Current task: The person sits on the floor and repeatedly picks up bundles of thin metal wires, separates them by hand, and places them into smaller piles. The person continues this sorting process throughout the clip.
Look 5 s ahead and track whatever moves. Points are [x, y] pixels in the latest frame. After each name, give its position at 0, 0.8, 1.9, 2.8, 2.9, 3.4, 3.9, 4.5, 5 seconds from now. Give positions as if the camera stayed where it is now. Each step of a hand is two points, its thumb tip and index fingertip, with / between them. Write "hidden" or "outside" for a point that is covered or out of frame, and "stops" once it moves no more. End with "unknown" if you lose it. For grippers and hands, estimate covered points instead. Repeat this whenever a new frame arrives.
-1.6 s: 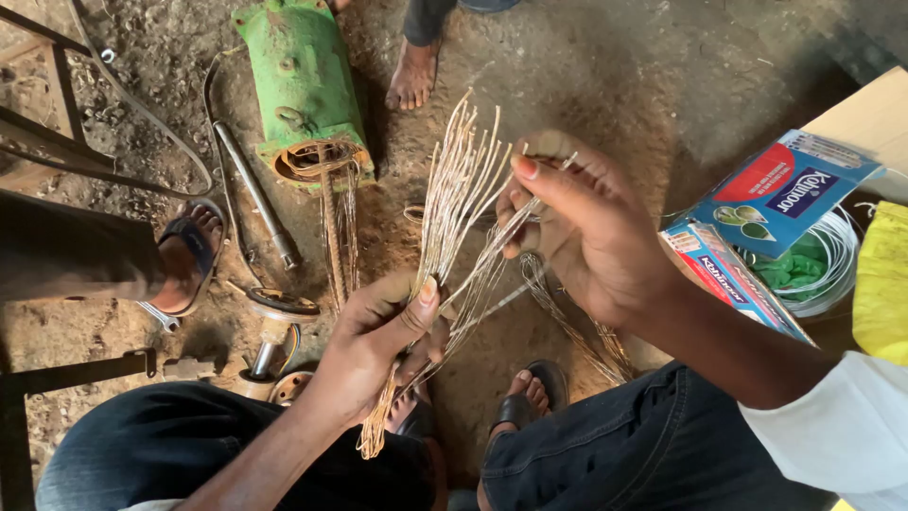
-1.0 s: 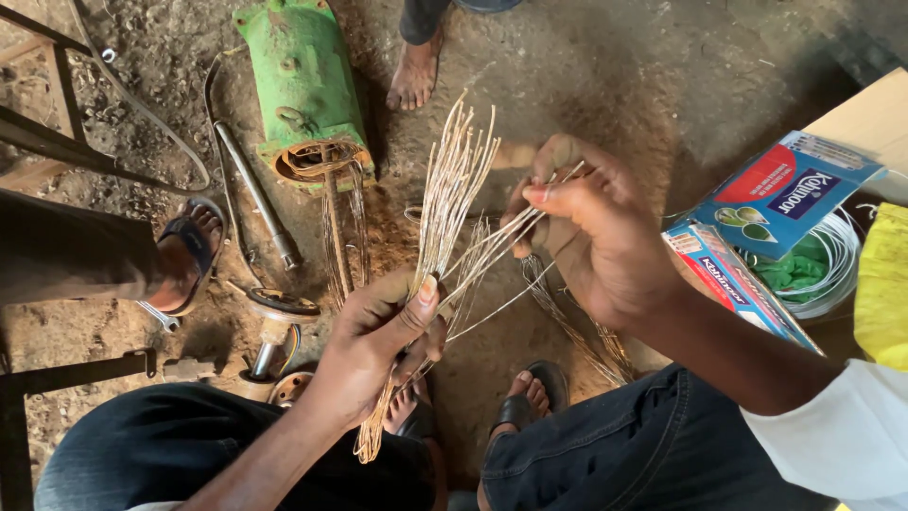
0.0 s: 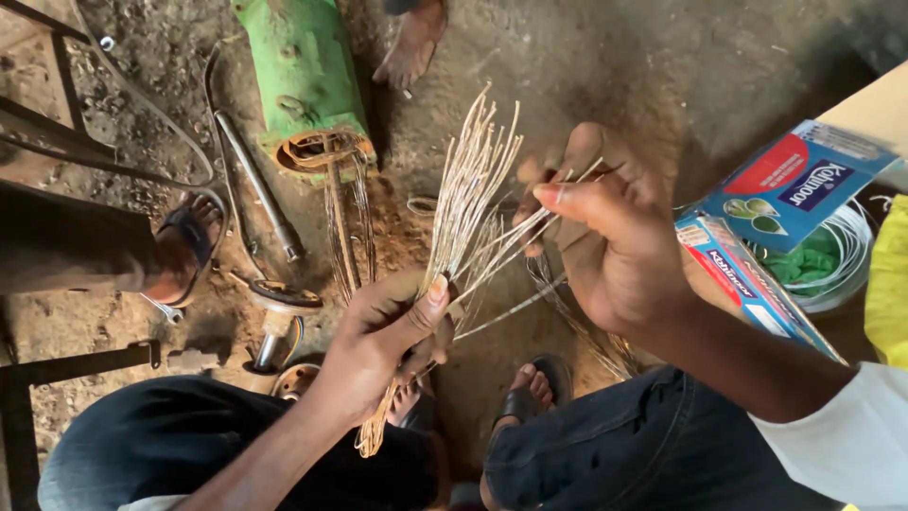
right hand: [560, 194]/[572, 170] [550, 192]/[557, 138] [537, 178]/[552, 168] [556, 171]/[569, 148] [553, 169]/[573, 152] [549, 182]/[523, 157] [555, 193]/[561, 172] [560, 194]/[554, 186] [531, 190]/[516, 163]

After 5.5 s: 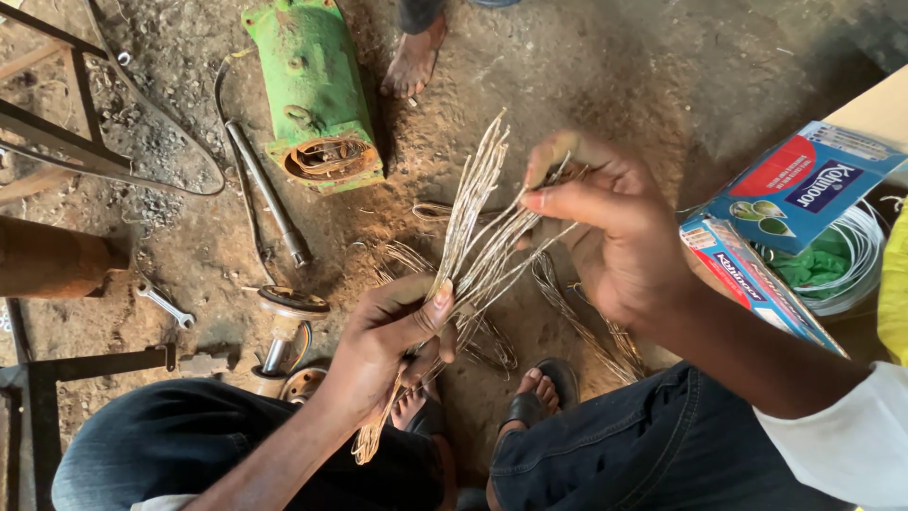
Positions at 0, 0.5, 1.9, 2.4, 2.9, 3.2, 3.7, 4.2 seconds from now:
right hand: [543, 195]/[535, 181] [522, 209]/[555, 199] [544, 183]/[527, 151] [534, 165]/[543, 167] [536, 177]/[552, 183] [539, 198]/[562, 192] [553, 198]/[542, 153] [552, 198]/[536, 141]

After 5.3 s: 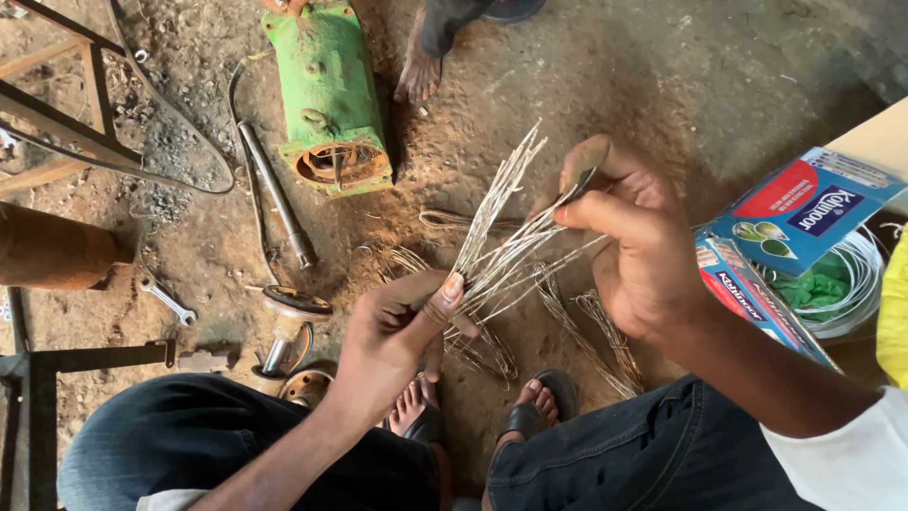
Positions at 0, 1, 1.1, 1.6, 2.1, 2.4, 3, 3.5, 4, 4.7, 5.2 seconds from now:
right hand: [567, 207]/[570, 184] [560, 204]/[576, 171] [561, 205]/[577, 172] [569, 213]/[548, 150] [570, 211]/[545, 155] [569, 207]/[559, 160] [580, 211]/[588, 187] [588, 200]/[599, 195] [563, 208]/[593, 138] [575, 191]/[580, 197] [563, 193]/[591, 130]

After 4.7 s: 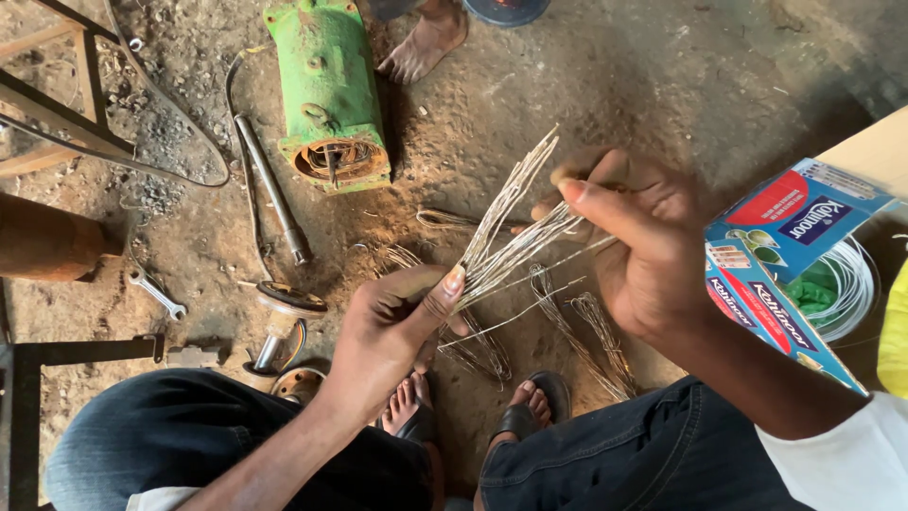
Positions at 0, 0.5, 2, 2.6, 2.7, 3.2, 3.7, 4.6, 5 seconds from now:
right hand: [576, 193]/[581, 199] [565, 194]/[594, 132] [570, 183]/[576, 146] [565, 193]/[586, 168] [565, 198]/[591, 172] [570, 197]/[589, 146] [572, 197]/[576, 167] [562, 192]/[593, 190] [559, 200]/[562, 168]

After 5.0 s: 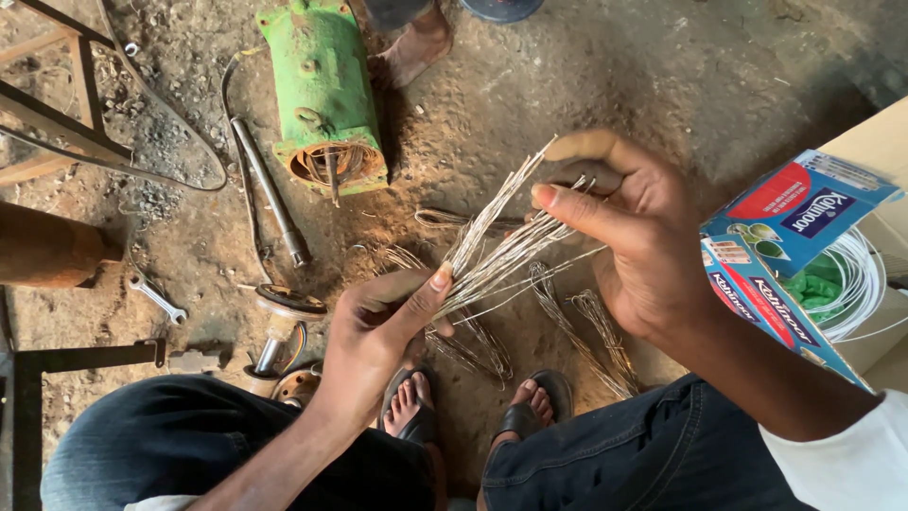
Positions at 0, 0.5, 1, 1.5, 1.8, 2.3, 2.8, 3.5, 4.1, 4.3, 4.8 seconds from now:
right hand: [552, 200]/[553, 167] [559, 199]/[580, 167] [559, 203]/[586, 188] [571, 207]/[591, 174] [577, 206]/[575, 213] [576, 207]/[601, 155] [598, 204]/[581, 200] [578, 185]/[574, 170] [580, 195]/[587, 187] [579, 196]/[589, 188] [585, 199]/[614, 196]

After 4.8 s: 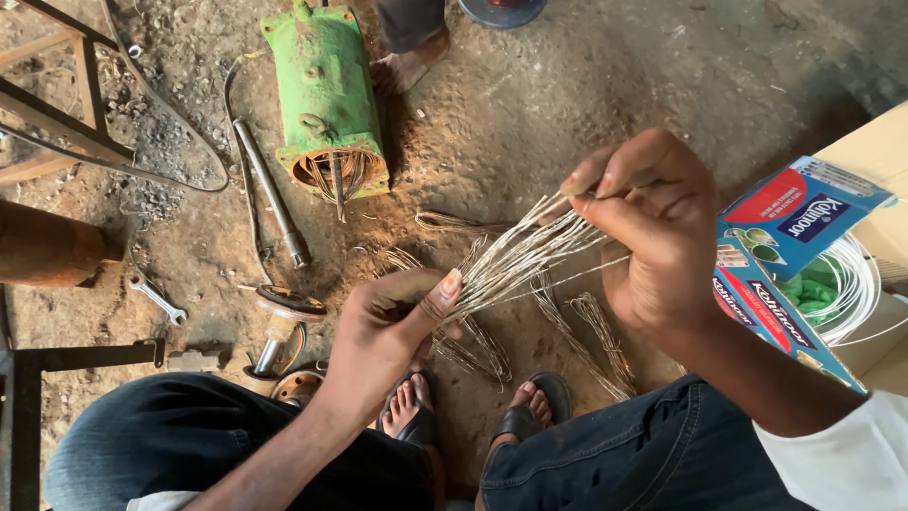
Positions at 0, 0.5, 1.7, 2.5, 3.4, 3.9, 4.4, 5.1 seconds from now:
bundle of thin metal wires: [457, 288] [456, 291] [432, 297] [436, 299] [363, 312] [360, 342] [467, 358] [438, 235]
left hand: [454, 288]/[465, 300] [457, 291]/[464, 305] [437, 295]/[444, 269] [448, 292]/[449, 274] [272, 199]/[318, 229] [342, 166]/[364, 184] [538, 269]/[522, 287] [354, 160]/[413, 189]
right hand: [588, 201]/[616, 198] [619, 201]/[620, 178] [581, 236]/[596, 218] [559, 223]/[552, 208] [478, 337]/[457, 297] [492, 367]/[472, 349] [490, 412]/[463, 387] [525, 254]/[532, 253]

